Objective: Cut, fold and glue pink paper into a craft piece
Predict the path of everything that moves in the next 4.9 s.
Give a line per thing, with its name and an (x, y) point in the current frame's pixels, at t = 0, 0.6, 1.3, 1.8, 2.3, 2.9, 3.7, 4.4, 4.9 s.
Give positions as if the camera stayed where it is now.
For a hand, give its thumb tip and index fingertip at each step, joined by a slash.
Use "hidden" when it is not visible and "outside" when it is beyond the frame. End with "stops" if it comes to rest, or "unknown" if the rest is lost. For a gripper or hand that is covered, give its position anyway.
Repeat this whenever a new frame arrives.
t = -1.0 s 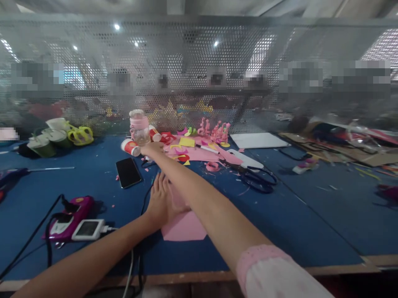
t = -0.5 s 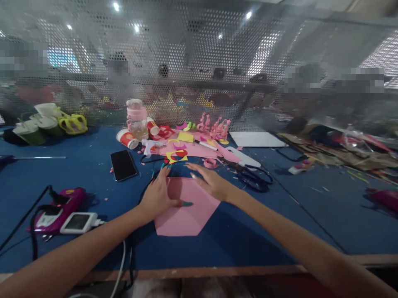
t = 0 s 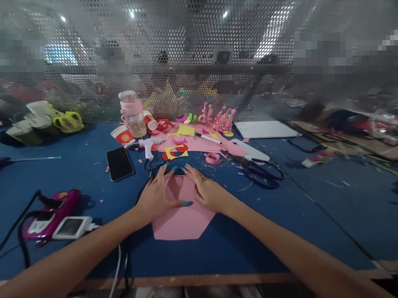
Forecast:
left hand: (187, 202)/(173, 168) (187, 202)/(171, 165) (186, 202)/(172, 165) (187, 202)/(172, 166) (187, 202)/(173, 168) (183, 202)/(175, 165) (185, 202)/(167, 162) (184, 201)/(165, 161) (162, 166)/(154, 161)

